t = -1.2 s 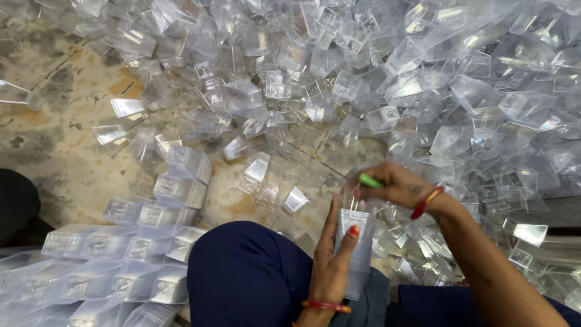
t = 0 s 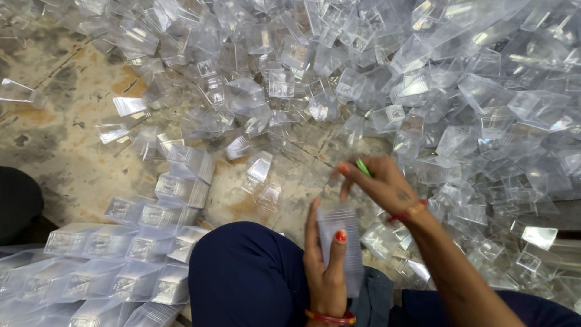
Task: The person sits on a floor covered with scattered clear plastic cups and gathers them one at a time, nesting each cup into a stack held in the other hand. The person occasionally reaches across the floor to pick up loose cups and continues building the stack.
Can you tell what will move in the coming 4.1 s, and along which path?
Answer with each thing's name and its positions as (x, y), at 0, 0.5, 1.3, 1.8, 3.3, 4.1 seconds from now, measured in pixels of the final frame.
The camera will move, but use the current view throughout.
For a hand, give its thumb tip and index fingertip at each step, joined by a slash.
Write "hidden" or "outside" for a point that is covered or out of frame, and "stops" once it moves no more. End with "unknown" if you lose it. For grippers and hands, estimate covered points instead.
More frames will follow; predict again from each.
stack of clear plastic cups: (340, 247) (298, 246) (256, 197) (279, 208) (354, 251) (353, 257)
small green-handled tool: (362, 168) (348, 167) (309, 247) (374, 209) (409, 224) (399, 250)
clear plastic cup: (270, 195) (316, 180) hidden hidden hidden hidden
left hand: (341, 234)/(314, 202) (287, 243)/(262, 211) (222, 191)/(242, 161) (255, 191)/(270, 167) (351, 236)/(361, 208) (354, 244)/(367, 219)
right hand: (342, 167)/(342, 187) (332, 171)/(333, 165) (318, 255)/(301, 232) (341, 218)/(347, 201) (414, 228)/(390, 221) (384, 266)/(394, 268)

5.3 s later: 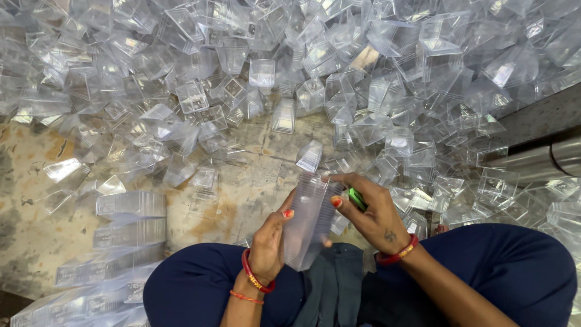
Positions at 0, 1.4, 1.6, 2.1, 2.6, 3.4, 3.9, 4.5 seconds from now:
stack of clear plastic cups: (308, 223) (314, 218) (326, 226) (317, 230) (335, 234) (336, 232) (339, 234) (342, 234)
small green-handled tool: (355, 198) (362, 233) (366, 232) (370, 223) (372, 206) (368, 190) (372, 197) (366, 195)
left hand: (289, 211)/(312, 182) (284, 236)/(271, 179) (354, 262)/(307, 183) (320, 255)/(291, 215) (316, 243)/(309, 219) (308, 225)/(340, 231) (319, 231)/(340, 230) (324, 244)/(340, 223)
right hand: (333, 201)/(329, 179) (343, 185)/(326, 191) (347, 183)/(329, 190) (350, 183)/(322, 185) (358, 187)/(332, 185) (360, 188)/(342, 191) (355, 192)/(356, 199) (351, 190)/(346, 192)

